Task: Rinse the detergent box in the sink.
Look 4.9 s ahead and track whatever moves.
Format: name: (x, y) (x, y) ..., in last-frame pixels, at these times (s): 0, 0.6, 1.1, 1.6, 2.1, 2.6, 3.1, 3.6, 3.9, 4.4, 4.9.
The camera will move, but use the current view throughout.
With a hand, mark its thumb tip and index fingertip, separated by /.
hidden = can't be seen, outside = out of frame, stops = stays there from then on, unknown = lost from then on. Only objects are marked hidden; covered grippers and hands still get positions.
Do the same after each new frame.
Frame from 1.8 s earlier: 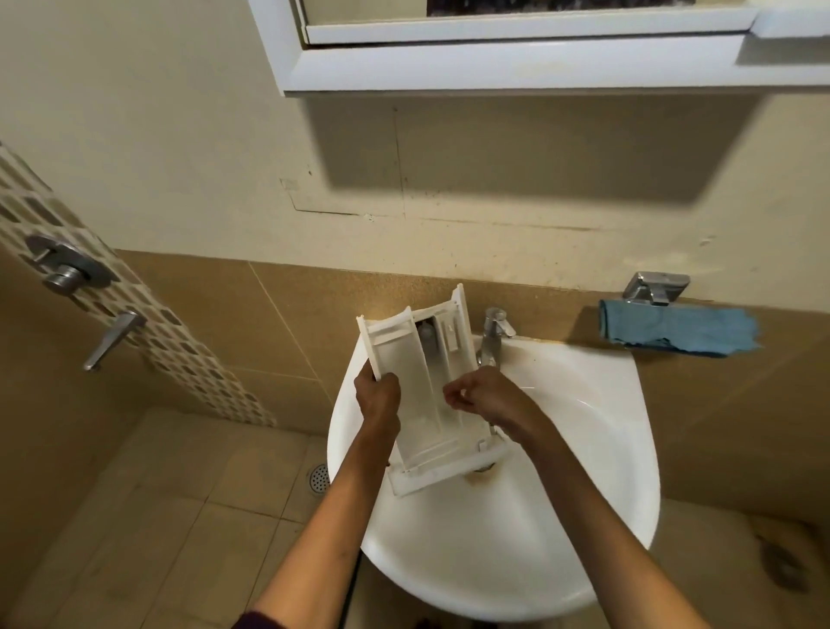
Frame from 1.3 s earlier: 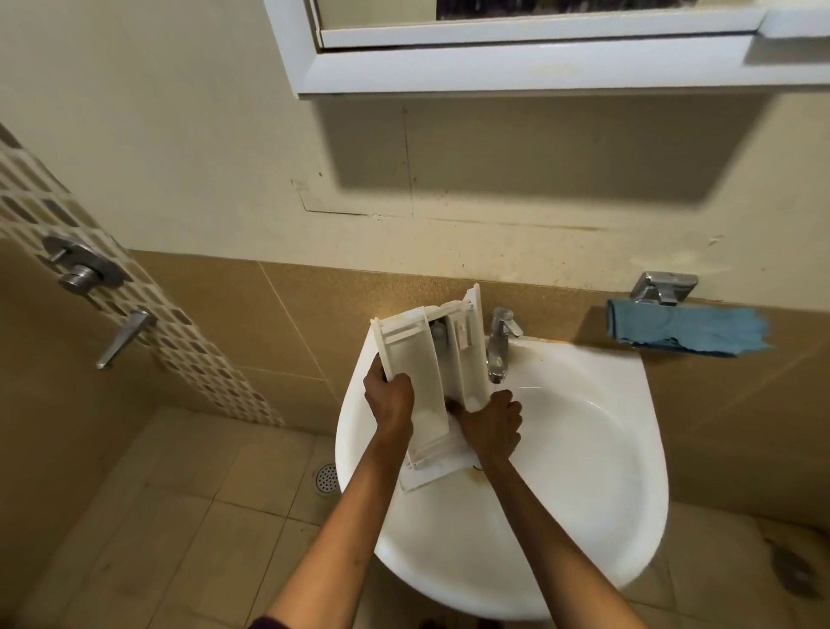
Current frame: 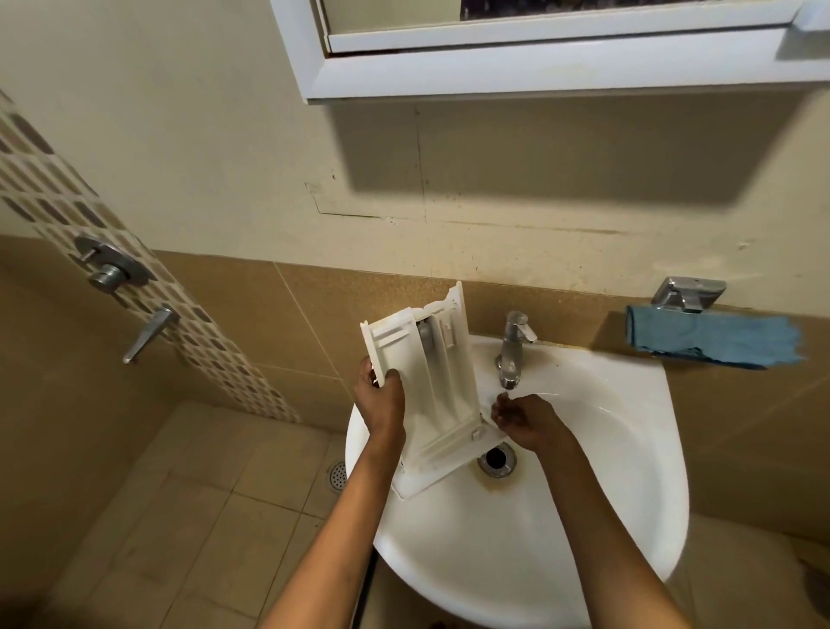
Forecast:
white detergent drawer: (428, 389) (433, 397) (437, 404) (446, 393) (443, 392) (447, 398) (441, 402) (459, 414) (464, 416) (464, 419) (472, 408)
left hand: (392, 378)/(391, 358) (397, 386)/(393, 371) (401, 387)/(398, 371) (414, 389)/(417, 368) (409, 380)/(409, 362) (407, 384)/(412, 366) (402, 386)/(411, 370) (417, 394)/(427, 388) (424, 389)/(435, 378) (417, 395)/(437, 384) (432, 372)/(453, 350)
right hand: (507, 413)/(500, 400) (515, 405)/(499, 392) (514, 407)/(522, 392) (450, 429)/(438, 409) (463, 487)/(462, 462) (513, 407)/(501, 395) (515, 403)/(509, 393) (530, 336)/(510, 350) (513, 376)/(503, 367) (525, 379)/(509, 375) (519, 376)/(507, 352)

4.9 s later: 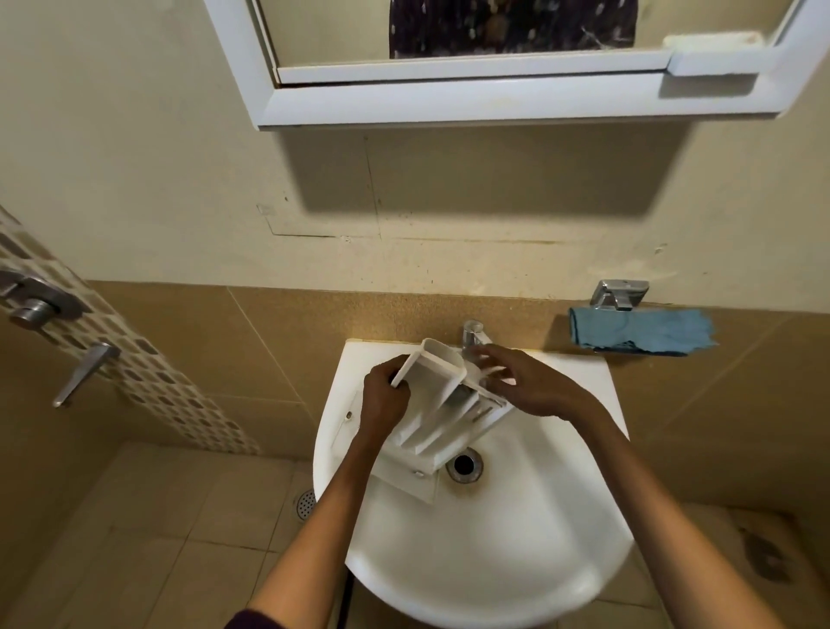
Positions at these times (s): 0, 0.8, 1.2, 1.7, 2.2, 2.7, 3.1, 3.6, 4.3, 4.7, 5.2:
white detergent drawer: (437, 415) (446, 421) (443, 446) (456, 432) (456, 427) (451, 425) (439, 439) (420, 424) (458, 358) (454, 377) (451, 376)
left hand: (396, 384)/(415, 361) (383, 381)/(354, 383) (385, 399)/(369, 426) (391, 411)/(388, 432) (396, 412)/(400, 434) (394, 409)/(395, 431) (386, 402)/(379, 419) (426, 406)/(429, 346) (392, 277)/(399, 298) (395, 302)/(406, 297) (390, 302)/(400, 298)
right hand: (478, 380)/(466, 358) (499, 416)/(502, 417) (493, 444)/(497, 449) (505, 423)/(511, 428) (484, 338)/(499, 335) (475, 336)/(470, 342) (464, 348)/(482, 366) (453, 324)/(459, 354) (522, 276)/(514, 301) (508, 301)/(497, 312) (502, 298)/(489, 306)

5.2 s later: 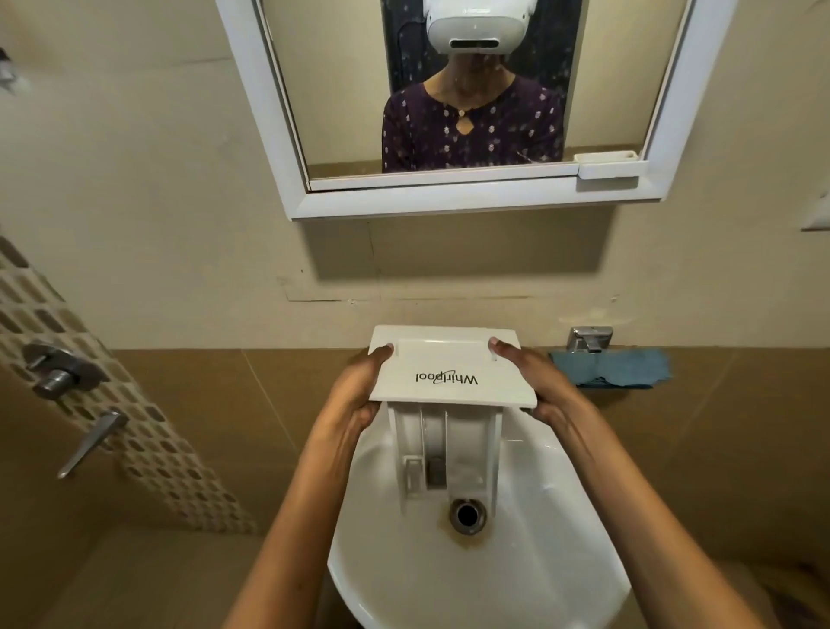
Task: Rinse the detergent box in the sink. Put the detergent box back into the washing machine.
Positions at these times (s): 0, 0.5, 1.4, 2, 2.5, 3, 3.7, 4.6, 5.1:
white detergent drawer: (447, 412) (434, 406) (336, 426) outside hidden hidden hidden hidden (371, 172)
left hand: (392, 350)/(401, 348) (378, 347)/(387, 347) (356, 411)/(314, 364) outside unknown
right hand: (485, 343)/(475, 351) (471, 337)/(461, 346) (341, 335)/(332, 353) (143, 542)/(149, 557) outside unknown

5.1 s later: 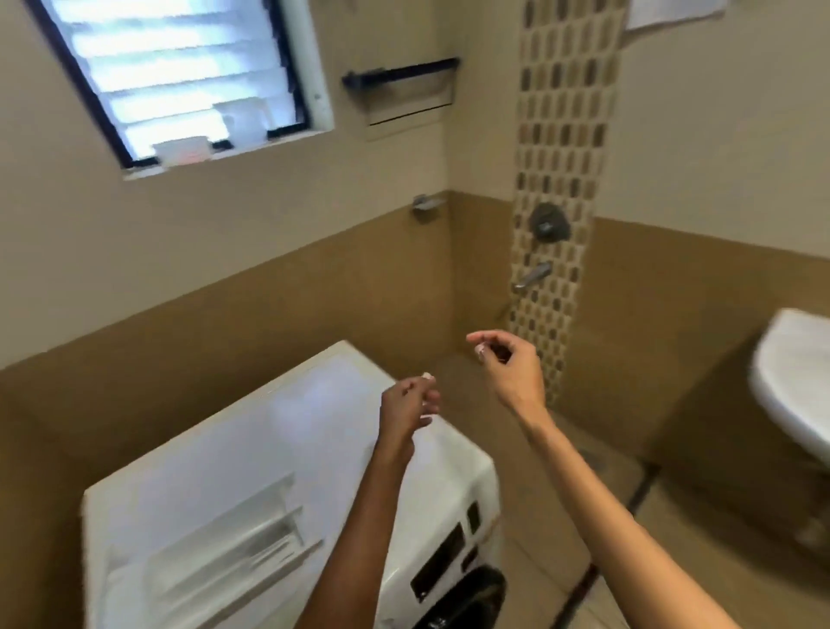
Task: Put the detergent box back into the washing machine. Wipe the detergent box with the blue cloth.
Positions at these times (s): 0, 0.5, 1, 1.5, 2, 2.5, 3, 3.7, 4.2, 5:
blue cloth: outside outside outside outside outside outside (781, 315) (384, 418) (231, 521) (244, 450)
left hand: (427, 380)/(437, 384) outside outside outside outside outside (827, 218)/outside (370, 359)/(379, 368) (214, 432)/(232, 446) (142, 496)/(144, 495)
right hand: (481, 347)/(465, 340) outside outside outside outside outside (803, 294)/(784, 283) (380, 427)/(368, 422) (238, 505)/(235, 532) (263, 421)/(231, 440)

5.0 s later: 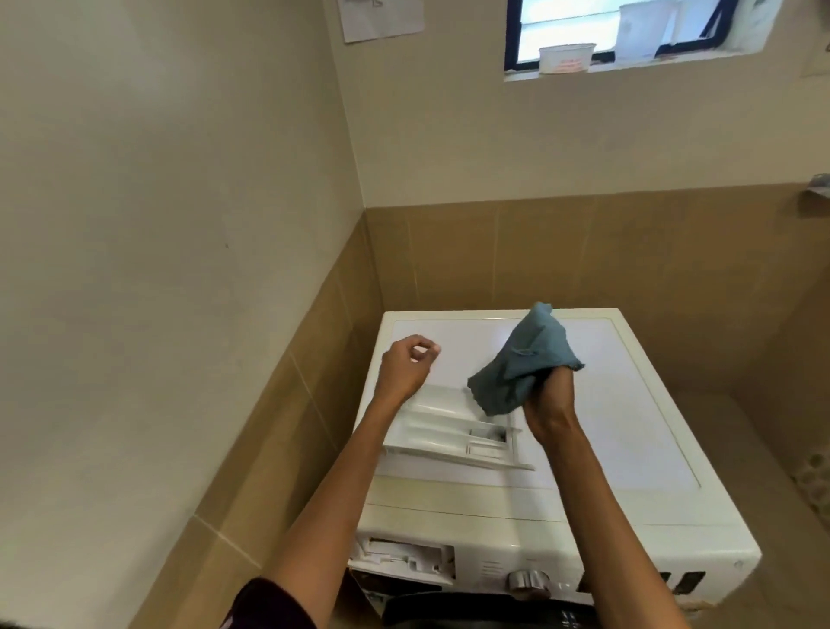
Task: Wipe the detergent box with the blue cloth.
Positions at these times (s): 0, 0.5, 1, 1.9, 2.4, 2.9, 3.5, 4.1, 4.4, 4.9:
blue cloth: (525, 359) (454, 392) (458, 411) (485, 412) (482, 411) (436, 404) (492, 362) (489, 386) (416, 397) (454, 414)
left hand: (438, 344)/(436, 344) (395, 376)/(384, 402) (391, 380)/(376, 402) (390, 380)/(381, 410) (388, 380)/(374, 405) (387, 380)/(368, 399) (387, 380)/(374, 406) stops
right hand: (550, 346)/(523, 346) (435, 398)/(433, 400) (405, 405)/(415, 426) (455, 429)/(460, 438) (450, 402)/(453, 424) (432, 401)/(428, 404) (502, 357)/(495, 343) (511, 384)/(500, 368) (421, 404)/(415, 398) (438, 430)/(454, 445)

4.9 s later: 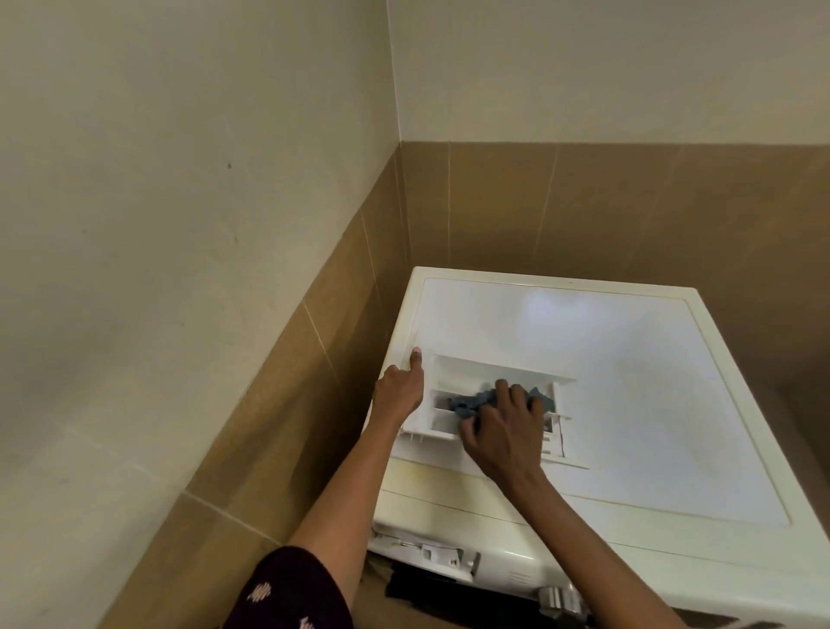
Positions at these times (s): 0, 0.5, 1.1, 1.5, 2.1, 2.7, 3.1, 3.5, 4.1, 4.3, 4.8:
blue cloth: (495, 402) (498, 402) (514, 379) (449, 378) (497, 393) (469, 399) (519, 409) (524, 418) (554, 420) (568, 434) (559, 387)
right hand: (474, 419)/(490, 437) (461, 404)/(471, 421) (517, 366)/(513, 382) (421, 394)/(409, 385) (497, 391)/(484, 377) (440, 421)/(445, 435) (492, 432)/(502, 447) (495, 427)/(496, 428) (526, 445)/(528, 440) (571, 450)/(564, 443) (565, 413)/(556, 403)

